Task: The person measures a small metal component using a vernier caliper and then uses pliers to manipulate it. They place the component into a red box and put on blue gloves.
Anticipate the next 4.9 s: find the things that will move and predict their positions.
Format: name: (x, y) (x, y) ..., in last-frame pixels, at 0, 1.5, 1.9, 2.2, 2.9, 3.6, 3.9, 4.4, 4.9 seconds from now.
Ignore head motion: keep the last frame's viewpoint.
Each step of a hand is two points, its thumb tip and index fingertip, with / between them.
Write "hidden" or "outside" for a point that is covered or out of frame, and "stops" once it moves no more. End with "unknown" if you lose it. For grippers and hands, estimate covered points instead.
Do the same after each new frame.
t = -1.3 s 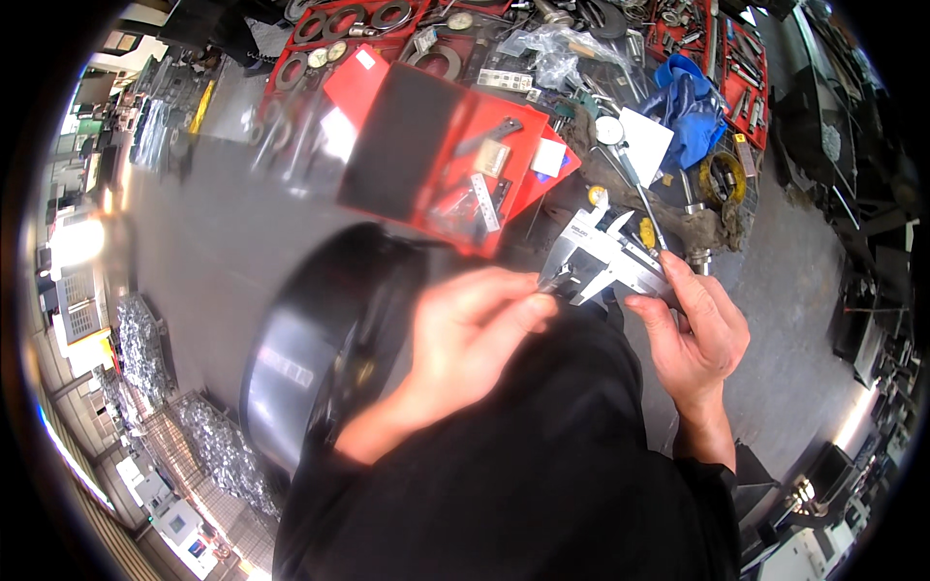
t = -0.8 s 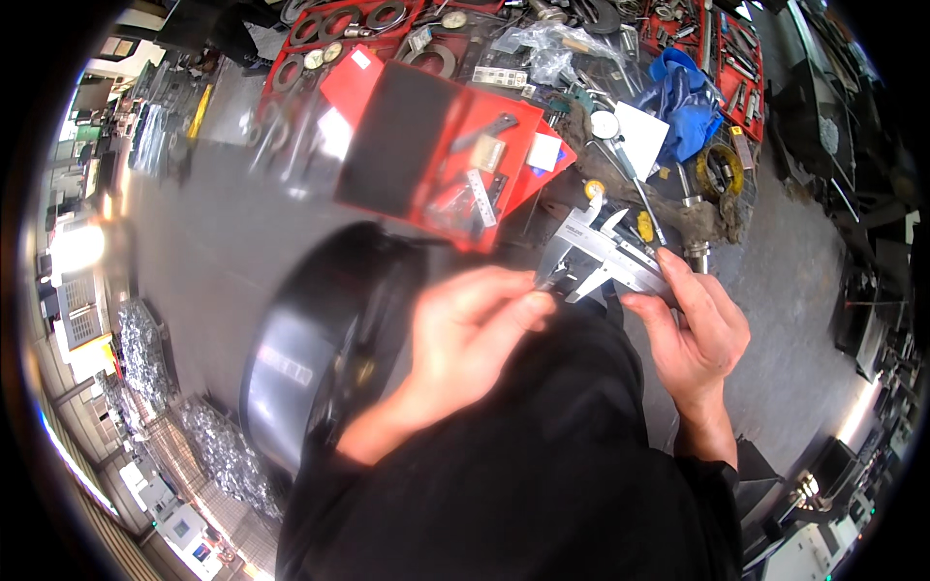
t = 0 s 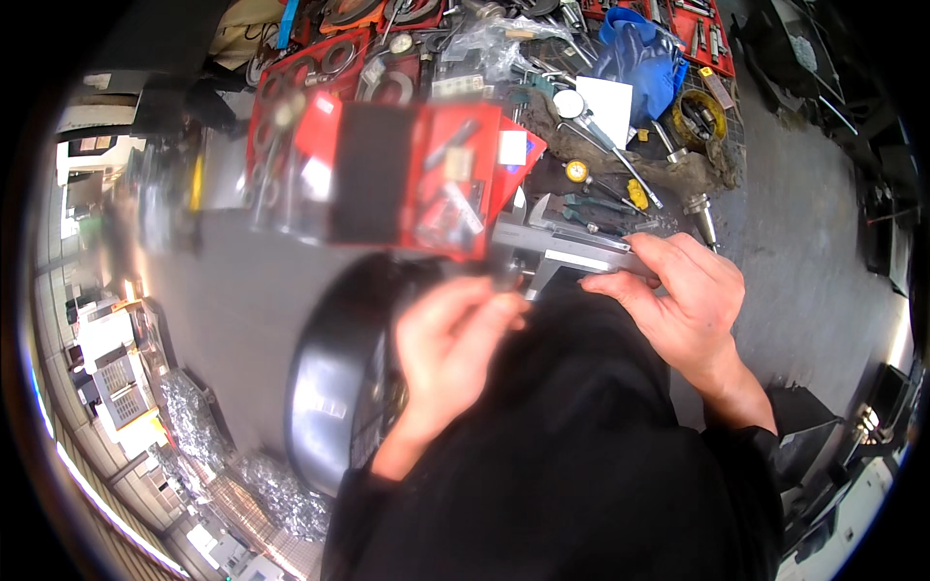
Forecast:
steel vernier caliper: (581, 253) (372, 269) (375, 270) (366, 264) (367, 270) (480, 246) (565, 238) (602, 222) (648, 134)
dial bore gauge with small metal head: (513, 273) (548, 273) (544, 269) (541, 266) (541, 266) (505, 273) (500, 274) (505, 267) (490, 264)
left hand: (506, 301)/(514, 294) (524, 297)/(531, 283) (525, 293)/(527, 283) (521, 290)/(524, 280) (521, 292)/(525, 278) (502, 297)/(506, 283) (500, 296)/(505, 281) (499, 288)/(504, 275) (484, 281)/(493, 269)
right hand: (595, 286)/(635, 246) (616, 264)/(645, 232) (609, 266)/(648, 232) (604, 265)/(645, 232) (602, 265)/(645, 238) (586, 281)/(630, 253) (587, 280)/(631, 252) (587, 273)/(627, 240) (647, 159)/(654, 148)

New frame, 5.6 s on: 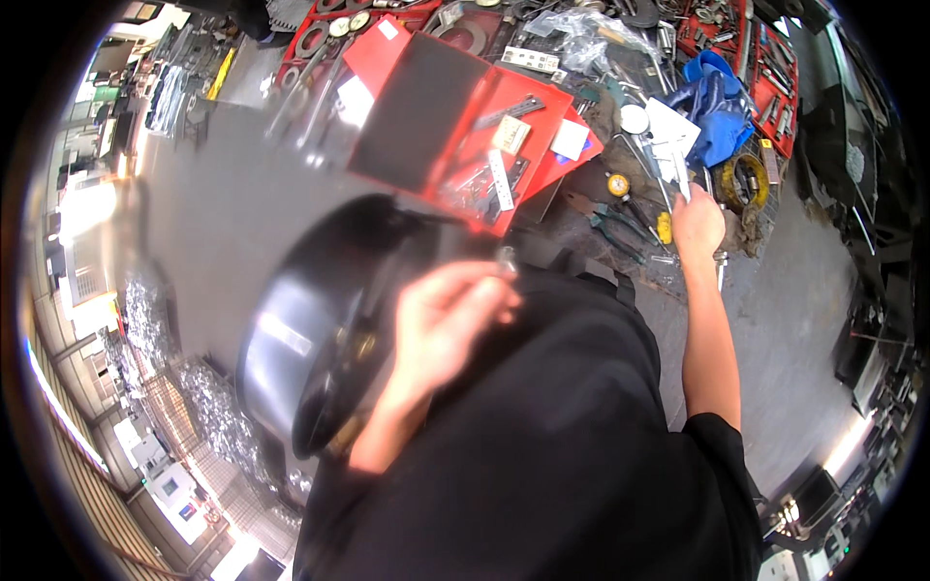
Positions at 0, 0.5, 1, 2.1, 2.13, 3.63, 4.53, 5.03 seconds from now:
dial bore gauge with small metal head: (507, 261) (483, 257) (482, 239) (494, 212) (492, 213) (485, 216) (497, 226) (500, 222)
green-handled pliers: (609, 222) (609, 222) (613, 222) (621, 263) (620, 262) (596, 265) (582, 291) (590, 276)
left hand: (493, 281)/(507, 271) (471, 275)/(484, 268) (468, 254)/(480, 248) (483, 238)/(489, 219) (482, 237)/(487, 218) (475, 241)/(481, 226) (484, 251)/(486, 230) (485, 247)/(492, 230)
right hand: (681, 195)/(690, 193) (665, 200)/(671, 194) (627, 250)/(636, 223) (643, 333)/(633, 277) (642, 334)/(633, 277) (642, 320)/(622, 272) (601, 363)/(585, 347) (619, 333)/(605, 285)

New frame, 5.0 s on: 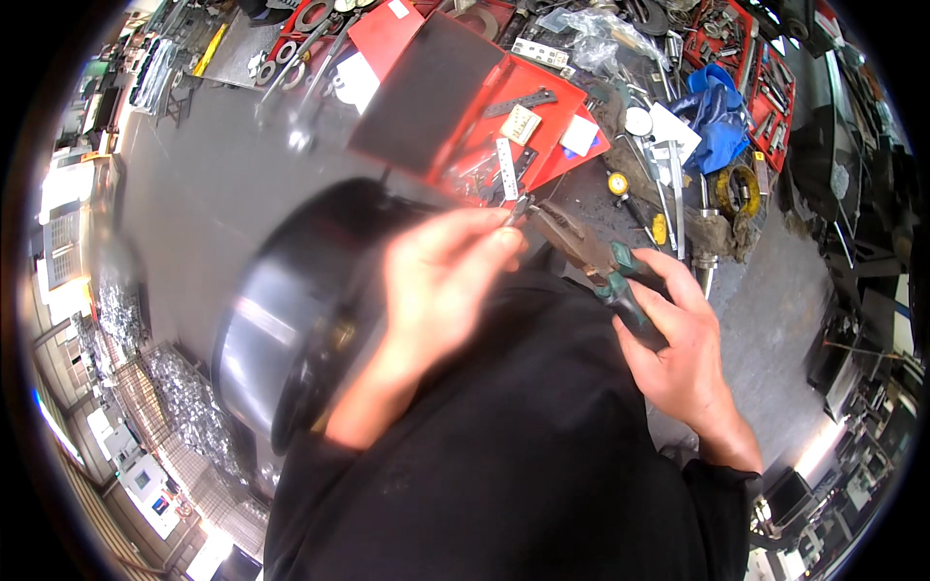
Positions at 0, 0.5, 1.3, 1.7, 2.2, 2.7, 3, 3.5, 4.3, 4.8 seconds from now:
dial bore gauge with small metal head: (520, 209) (522, 215) (539, 220) (513, 217) (551, 275) (582, 257) (639, 278) (693, 259) (663, 234) (650, 196)
green-handled pliers: (606, 270) (614, 266) (608, 280) (627, 269) (607, 219) (613, 225) stops
red tool box with black lid: (485, 121) (485, 121) (485, 121) (485, 121) (485, 121) (485, 121) (485, 121) (473, 123) (508, 121) (500, 130)
left hand: (505, 234)/(510, 218) (507, 239)/(513, 223) (516, 243)/(521, 224) (488, 228)/(490, 215) (581, 294)/(591, 275) (604, 330)/(625, 327) (593, 310)/(617, 276) (383, 149)/(355, 135) (518, 193)/(485, 129) (513, 186)/(474, 127)
right hand: (629, 327)/(620, 280) (652, 320)/(639, 272) (631, 338)/(625, 301) (621, 300)/(631, 282) (605, 238)/(622, 222) (581, 240)/(571, 261) (609, 241)/(597, 250) (691, 249)/(678, 251) (650, 231)/(647, 244) (644, 208)/(653, 209)

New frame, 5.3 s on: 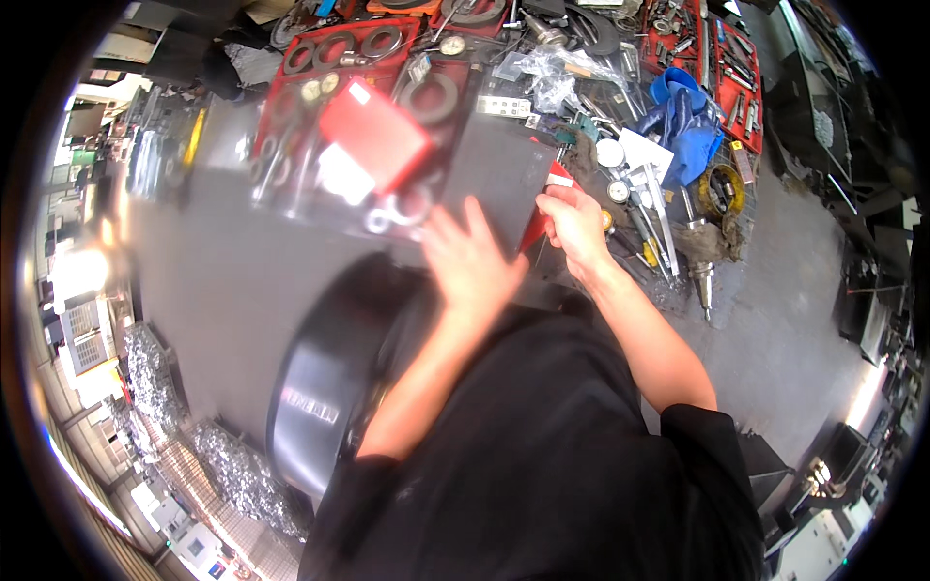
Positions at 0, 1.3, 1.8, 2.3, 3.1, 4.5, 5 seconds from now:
red tool box with black lid: (497, 189) (493, 185) (495, 207) (488, 209) (490, 202) (495, 225) (481, 93)
small white box: (559, 182) hidden (566, 190) (521, 169) hidden hidden hidden
left hand: (511, 255)/(464, 198) (513, 253)/(465, 197) (453, 226)/(432, 189) (442, 221)/(429, 192) (482, 284)/(463, 278) (456, 262)/(461, 250) (361, 193)/(399, 186)
right hand: (541, 198)/(541, 193) (535, 183)/(545, 195) (571, 208)/(581, 183) (542, 187)/(543, 178) (544, 155)/(550, 145) (564, 191)/(560, 187) (569, 80)/(552, 87)

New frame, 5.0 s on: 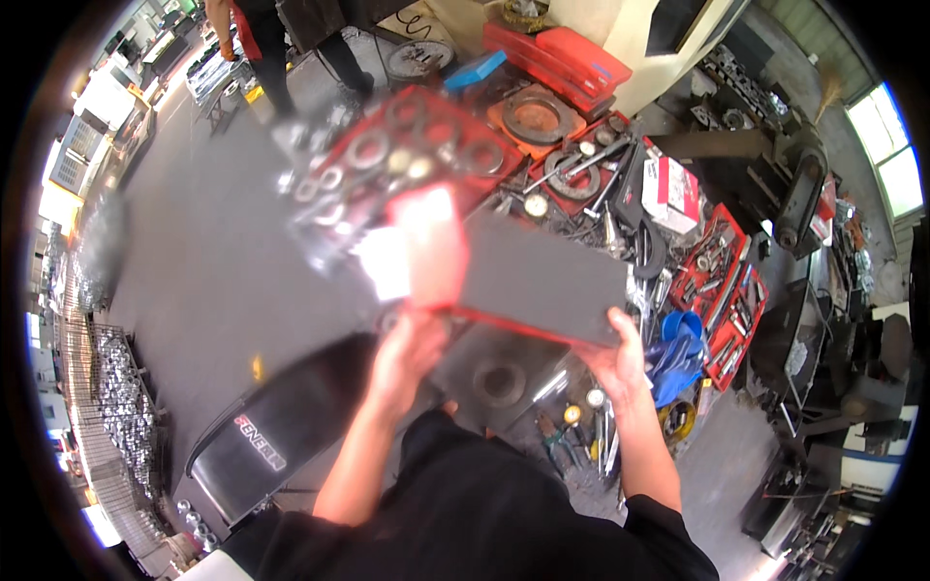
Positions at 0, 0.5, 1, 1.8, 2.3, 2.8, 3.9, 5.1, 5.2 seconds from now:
red tool box with black lid: (541, 283) (617, 60) (585, 46) stops
red plastic case with white label: (430, 244) (430, 244) (430, 244) (455, 196) (522, 115) (556, 195) (618, 523) (783, 469) (786, 447)
left hand: (405, 316)/(431, 316) (413, 368)/(421, 365) (410, 356)/(402, 345) (417, 302)/(412, 292) (441, 352)/(438, 342) (432, 340)/(438, 338) (598, 564)/(609, 498) (782, 485)/(778, 439) (788, 464)/(781, 417)
right hand: (612, 311)/(593, 303) (659, 76)/(646, 82) (623, 70)/(610, 89) (494, 210)/(491, 224) (552, 140)/(547, 156) (575, 226)/(565, 243) (587, 571)/(607, 563) (766, 497)/(769, 466) (773, 477)/(771, 447)

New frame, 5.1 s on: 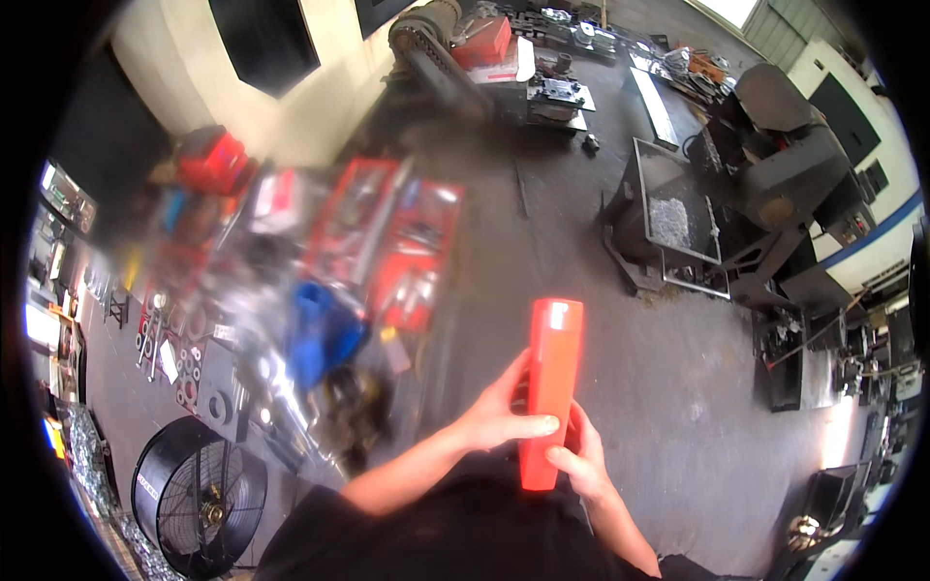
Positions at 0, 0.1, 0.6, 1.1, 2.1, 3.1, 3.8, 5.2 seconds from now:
red plastic case with white label: (551, 392) (541, 354) (546, 158) (551, 71) (479, 27) (476, 29) (476, 29) hidden
left hand: (554, 424)/(535, 347) (550, 382)/(517, 314) (580, 195)/(507, 148) (521, 107)/(506, 114) (563, 120)/(537, 132) (612, 433)/(561, 389) (531, 559)/(500, 549) unknown
right hand: (543, 451)/(556, 392) (543, 412)/(547, 363) (575, 217)/(579, 199) (591, 90)/(578, 94) (495, 27)/(496, 41) (472, 233)/(485, 301) (421, 482)/(427, 467) (301, 533)/(301, 515)

